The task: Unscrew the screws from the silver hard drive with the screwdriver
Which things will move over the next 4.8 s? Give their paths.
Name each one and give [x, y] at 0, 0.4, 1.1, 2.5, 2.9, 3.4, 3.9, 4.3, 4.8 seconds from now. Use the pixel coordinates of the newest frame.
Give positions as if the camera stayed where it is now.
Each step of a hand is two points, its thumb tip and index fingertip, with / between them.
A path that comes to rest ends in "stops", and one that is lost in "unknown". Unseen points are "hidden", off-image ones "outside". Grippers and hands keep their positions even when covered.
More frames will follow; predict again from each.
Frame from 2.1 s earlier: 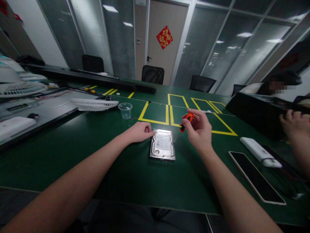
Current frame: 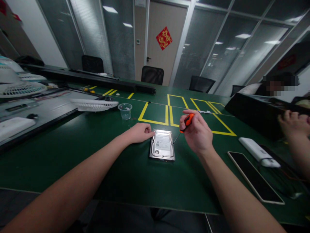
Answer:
right hand: [194, 114]/[187, 112] [194, 115]/[187, 113] [193, 114]/[186, 113] [187, 116]/[188, 114] [188, 117]/[190, 116] [192, 116]/[188, 116] [192, 115]/[185, 114] [193, 113]/[186, 113] [188, 116]/[191, 115]

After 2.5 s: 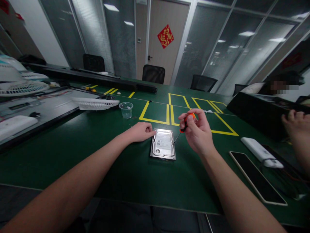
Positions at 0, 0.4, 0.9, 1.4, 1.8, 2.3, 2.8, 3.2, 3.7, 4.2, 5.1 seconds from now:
right hand: [189, 115]/[189, 113] [189, 116]/[191, 115] [193, 115]/[189, 115] [194, 114]/[186, 113] [194, 113]/[187, 112] [190, 115]/[192, 114] [188, 117]/[191, 116] [194, 114]/[187, 115] [196, 113]/[186, 115] [196, 113]/[187, 113] [188, 117]/[189, 115]

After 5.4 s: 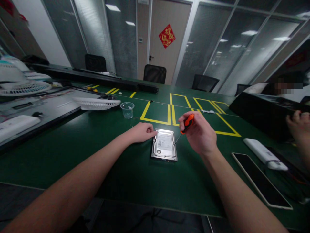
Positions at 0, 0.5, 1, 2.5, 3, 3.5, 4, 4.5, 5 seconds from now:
left hand: [159, 133]/[153, 134] [158, 134]/[153, 135] [158, 133]/[153, 134] [159, 133]/[154, 137] [159, 133]/[153, 138] [159, 133]/[154, 139] [159, 133]/[153, 139] [158, 132]/[155, 126] [160, 136]/[157, 130]
right hand: [195, 115]/[187, 116] [198, 113]/[189, 113] [192, 116]/[191, 115] [195, 115]/[191, 115] [191, 117]/[194, 119] stops

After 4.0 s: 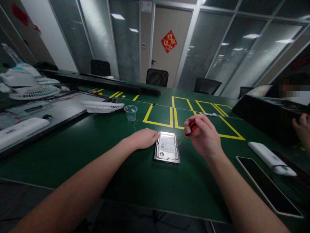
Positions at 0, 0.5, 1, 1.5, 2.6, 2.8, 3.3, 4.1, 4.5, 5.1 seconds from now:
left hand: [162, 136]/[156, 141] [161, 135]/[157, 129] [163, 139]/[160, 133] stops
right hand: [196, 119]/[194, 120] [199, 117]/[194, 121] [197, 119]/[194, 121] [196, 119]/[194, 121] [197, 119]/[192, 115] [201, 117]/[192, 119] [202, 117]/[193, 120] [199, 119]/[193, 120] stops

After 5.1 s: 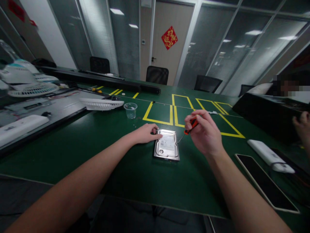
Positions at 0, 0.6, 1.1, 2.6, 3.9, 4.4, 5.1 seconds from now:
right hand: [197, 116]/[195, 114] [196, 117]/[197, 117] [198, 117]/[196, 118] [198, 116]/[196, 120] [198, 115]/[193, 120] [204, 113]/[192, 118] [195, 117]/[197, 121]

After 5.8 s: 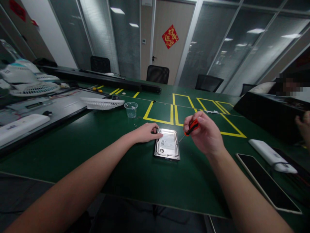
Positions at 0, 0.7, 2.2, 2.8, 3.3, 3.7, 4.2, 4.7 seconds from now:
right hand: [196, 118]/[197, 121] [195, 118]/[199, 123] [197, 117]/[196, 122] [201, 114]/[192, 120] [198, 117]/[197, 121] [197, 117]/[196, 118] [201, 114]/[195, 121] [195, 117]/[197, 122]

